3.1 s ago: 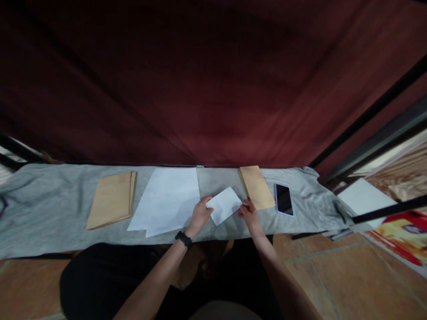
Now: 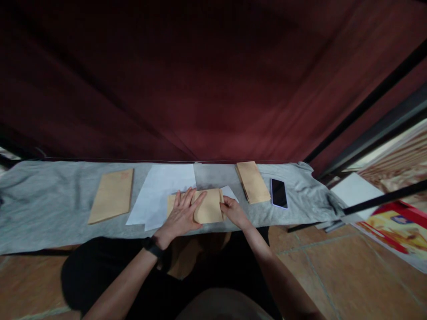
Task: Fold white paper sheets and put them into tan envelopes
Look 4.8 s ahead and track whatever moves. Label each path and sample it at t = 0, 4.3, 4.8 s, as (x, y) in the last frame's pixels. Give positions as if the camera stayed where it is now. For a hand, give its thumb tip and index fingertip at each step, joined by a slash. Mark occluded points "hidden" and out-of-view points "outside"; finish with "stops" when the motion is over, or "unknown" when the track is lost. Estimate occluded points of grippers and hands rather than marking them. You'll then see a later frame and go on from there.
tan envelope: (196, 207) (211, 228) (209, 228)
left hand: (202, 223)/(204, 193) (185, 232)/(204, 213) (190, 235)/(206, 213)

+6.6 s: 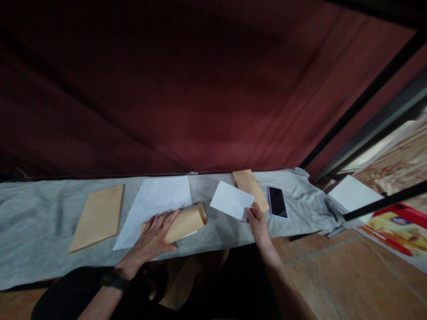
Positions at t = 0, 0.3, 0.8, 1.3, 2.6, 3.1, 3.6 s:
folded white paper sheet: (232, 201) (222, 214) (222, 213) (222, 207) hidden hidden hidden
tan envelope: (177, 225) (178, 223) (177, 221) (180, 218) (204, 209) (205, 209) (209, 208)
left hand: (173, 242)/(177, 211) (176, 241)/(179, 210) (179, 236)/(180, 208) (180, 232)/(181, 204) (202, 222)/(207, 196) (204, 226)/(206, 199) (214, 220)/(214, 220)
right hand: (246, 209)/(244, 206) (237, 215)/(234, 216) (238, 212)/(237, 218) (236, 205)/(235, 209) (228, 206)/(230, 215) (229, 207)/(231, 216) (230, 210)/(228, 218)

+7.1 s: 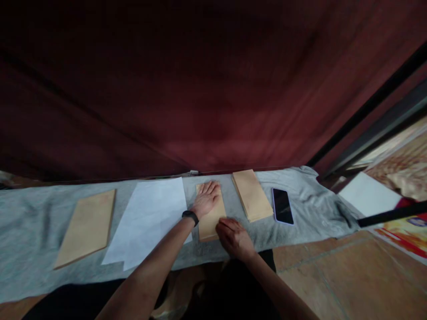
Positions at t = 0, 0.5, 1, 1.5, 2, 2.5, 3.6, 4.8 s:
left hand: (218, 197)/(219, 187) (220, 200)/(221, 189) (220, 221)/(223, 208) (220, 246)/(222, 226) (221, 246)/(222, 226) (211, 216)/(214, 206) (210, 241)/(213, 233) (208, 241)/(215, 231)
right hand: (221, 234)/(216, 227) (221, 234)/(216, 227) (225, 234)/(218, 227) (214, 210)/(212, 199) (212, 200)/(214, 188) (221, 236)/(218, 221) (224, 236)/(219, 230) (221, 250)/(218, 234)

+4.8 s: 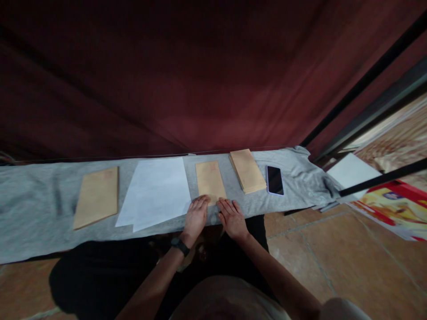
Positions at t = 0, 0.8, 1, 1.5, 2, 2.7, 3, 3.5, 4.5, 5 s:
left hand: (208, 208)/(213, 201) (216, 219)/(217, 205) (216, 219)/(216, 206) (221, 218)/(220, 203) (221, 218)/(219, 203) (221, 217)/(219, 202) (221, 217)/(219, 202) (221, 217)/(220, 203) (216, 215)/(217, 202) (213, 206)/(216, 200)
right hand: (219, 215)/(216, 203) (222, 212)/(218, 200) (217, 210)/(212, 198) (212, 180)/(209, 171) (200, 187)/(196, 178) (203, 174)/(205, 165) (204, 174)/(210, 165) (205, 176)/(209, 166) (222, 201)/(223, 194) (221, 194)/(218, 195)

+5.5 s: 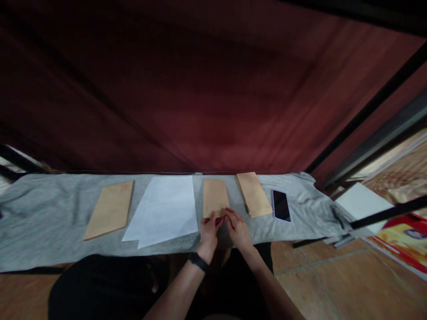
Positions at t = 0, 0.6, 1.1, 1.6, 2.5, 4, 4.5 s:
left hand: (218, 210)/(217, 216) (213, 226)/(220, 235) (223, 197)/(223, 188) (225, 197)/(227, 189) (226, 243)/(226, 222) (218, 246)/(220, 228) (223, 228)/(225, 219)
right hand: (228, 217)/(222, 210) (225, 237)/(220, 225) (225, 235)/(220, 224) (225, 233)/(220, 223) (229, 233)/(224, 224) (219, 207)/(222, 196) (223, 239)/(221, 227)

